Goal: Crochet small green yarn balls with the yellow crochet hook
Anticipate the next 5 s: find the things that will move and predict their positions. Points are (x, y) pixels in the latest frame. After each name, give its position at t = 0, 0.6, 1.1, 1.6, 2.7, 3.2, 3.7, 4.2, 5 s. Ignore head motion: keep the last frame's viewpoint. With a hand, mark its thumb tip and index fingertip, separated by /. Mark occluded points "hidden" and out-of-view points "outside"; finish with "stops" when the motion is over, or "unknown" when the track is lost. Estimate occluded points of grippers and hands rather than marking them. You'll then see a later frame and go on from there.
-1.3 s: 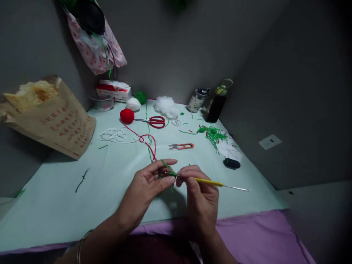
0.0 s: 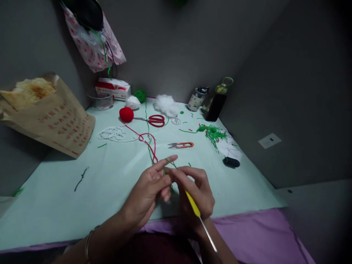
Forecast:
yellow crochet hook: (193, 205) (208, 169) (216, 189) hidden (206, 174) (211, 173) (209, 178) (209, 177) (199, 216)
left hand: (179, 172)/(177, 155) (178, 174)/(177, 158) (176, 172)/(175, 159) (176, 173)/(176, 157) (175, 172)/(173, 156) (176, 172)/(172, 153) (182, 176)/(176, 156) (178, 175)/(171, 151) (175, 175)/(171, 154)
right hand: (182, 176)/(176, 170) (194, 166)/(186, 168) (191, 180)/(182, 177) unknown

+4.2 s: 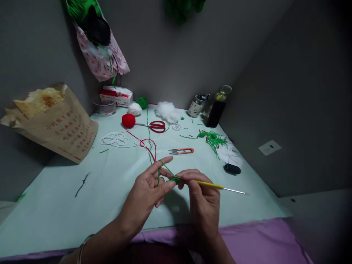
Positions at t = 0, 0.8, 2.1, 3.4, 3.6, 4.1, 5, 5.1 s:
yellow crochet hook: (209, 185) (199, 224) (209, 188) (213, 186) (211, 183) (209, 176) (188, 229) (219, 200)
left hand: (178, 182)/(172, 157) (175, 182)/(172, 160) (178, 181)/(176, 163) (178, 182)/(175, 162) (176, 183)/(171, 159) (176, 184)/(172, 161) (178, 185)/(173, 160) (176, 182)/(175, 162)
right hand: (189, 178)/(183, 179) (179, 196)/(170, 186) (188, 180)/(181, 180) (191, 181)/(182, 182) (192, 179)/(184, 180) (199, 175)/(189, 179) (176, 200)/(167, 191) (192, 190)/(183, 186)

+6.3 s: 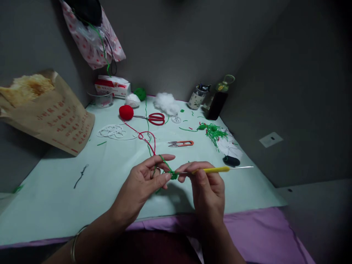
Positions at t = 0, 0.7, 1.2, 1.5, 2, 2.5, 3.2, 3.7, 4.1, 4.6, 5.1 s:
yellow crochet hook: (213, 170) (209, 168) (210, 165) (218, 195) (213, 175) (220, 175) (215, 173) (223, 193) (206, 208) (215, 178) (210, 184)
small green crochet piece: (174, 176) (177, 178) (176, 176) (172, 174) (174, 174) (170, 168) (175, 177) (174, 176) (174, 175) (173, 176) (177, 177)
left hand: (175, 172)/(175, 157) (179, 176)/(181, 161) (175, 173)/(175, 159) (174, 174)/(174, 158) (175, 171)/(176, 157) (175, 167)/(178, 161) (175, 173)/(176, 159) (172, 174)/(171, 154) (176, 174)/(171, 153) (176, 171)/(175, 155) (179, 177)/(178, 158)
right hand: (197, 168)/(187, 170) (196, 167)/(188, 172) (199, 164)/(189, 169) (188, 183)/(180, 177) (194, 171)/(185, 171) (194, 171)/(187, 169) (198, 170)/(188, 172) (195, 185)/(186, 180) (183, 186)/(174, 179) (194, 172)/(187, 174) (188, 175)/(181, 174)

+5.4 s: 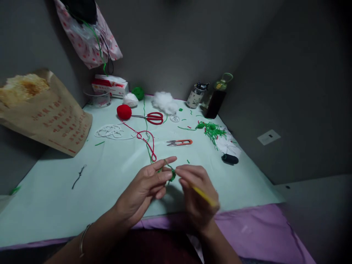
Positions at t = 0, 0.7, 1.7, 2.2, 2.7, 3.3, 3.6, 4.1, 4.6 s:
yellow crochet hook: (203, 195) (225, 160) (227, 199) (216, 177) (213, 176) (223, 181) (189, 215) (198, 204) (213, 175)
small green crochet piece: (172, 175) (215, 172) (184, 175) (181, 176) (179, 175) (175, 174) (176, 172) (174, 167) (177, 171)
left hand: (174, 169)/(176, 156) (102, 118)/(106, 118) (178, 165)/(187, 158) (185, 174)/(181, 150) (182, 174)/(180, 152) (175, 173)/(175, 151) (177, 173)/(176, 151) (180, 171)/(177, 152) (181, 172)/(178, 153)
right hand: (184, 179)/(176, 173) (217, 163)/(211, 166) (197, 179)/(191, 175) (197, 172)/(190, 172) (193, 170)/(186, 170) (199, 176)/(190, 173) (180, 185)/(172, 177) (179, 181)/(176, 171) (191, 169)/(184, 167)

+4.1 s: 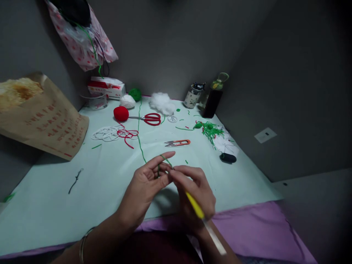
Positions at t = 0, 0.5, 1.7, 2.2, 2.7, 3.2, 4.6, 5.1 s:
yellow crochet hook: (195, 205) (209, 175) (215, 200) (190, 208) (208, 178) (211, 177) (214, 195) (213, 213)
small green crochet piece: (171, 169) (174, 173) (170, 172) (170, 171) (175, 177) (173, 175) (170, 172) (171, 173)
left hand: (177, 172)/(174, 153) (177, 173)/(175, 154) (171, 171)/(172, 154) (170, 174)/(171, 154) (177, 175)/(175, 155) (174, 169)/(174, 155) (171, 170)/(166, 148) (171, 169)/(168, 152)
right hand: (177, 182)/(172, 173) (188, 169)/(181, 169) (186, 185)/(178, 181) (177, 185)/(168, 178) (188, 173)/(182, 173) (190, 170)/(184, 170) (189, 182)/(180, 177) (185, 191)/(178, 182)

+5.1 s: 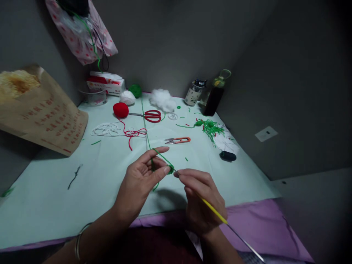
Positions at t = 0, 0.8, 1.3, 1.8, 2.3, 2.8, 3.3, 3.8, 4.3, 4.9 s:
yellow crochet hook: (213, 210) (213, 180) (219, 176) (218, 206) (219, 177) (220, 177) (208, 164) (188, 210) (208, 175) (210, 171)
left hand: (172, 165)/(169, 149) (176, 172)/(177, 152) (173, 171)/(175, 150) (169, 171)/(173, 152) (174, 167)/(172, 149) (173, 164)/(175, 154) (173, 169)/(175, 156) (173, 171)/(173, 150) (176, 169)/(174, 151) (177, 172)/(175, 152)
right hand: (186, 187)/(179, 178) (190, 174)/(184, 173) (199, 173)/(189, 173) (187, 186)/(179, 179) (195, 172)/(186, 170) (192, 169)/(184, 166) (197, 164)/(186, 166) (178, 184)/(170, 174) (183, 170)/(175, 166) (188, 166)/(181, 164)

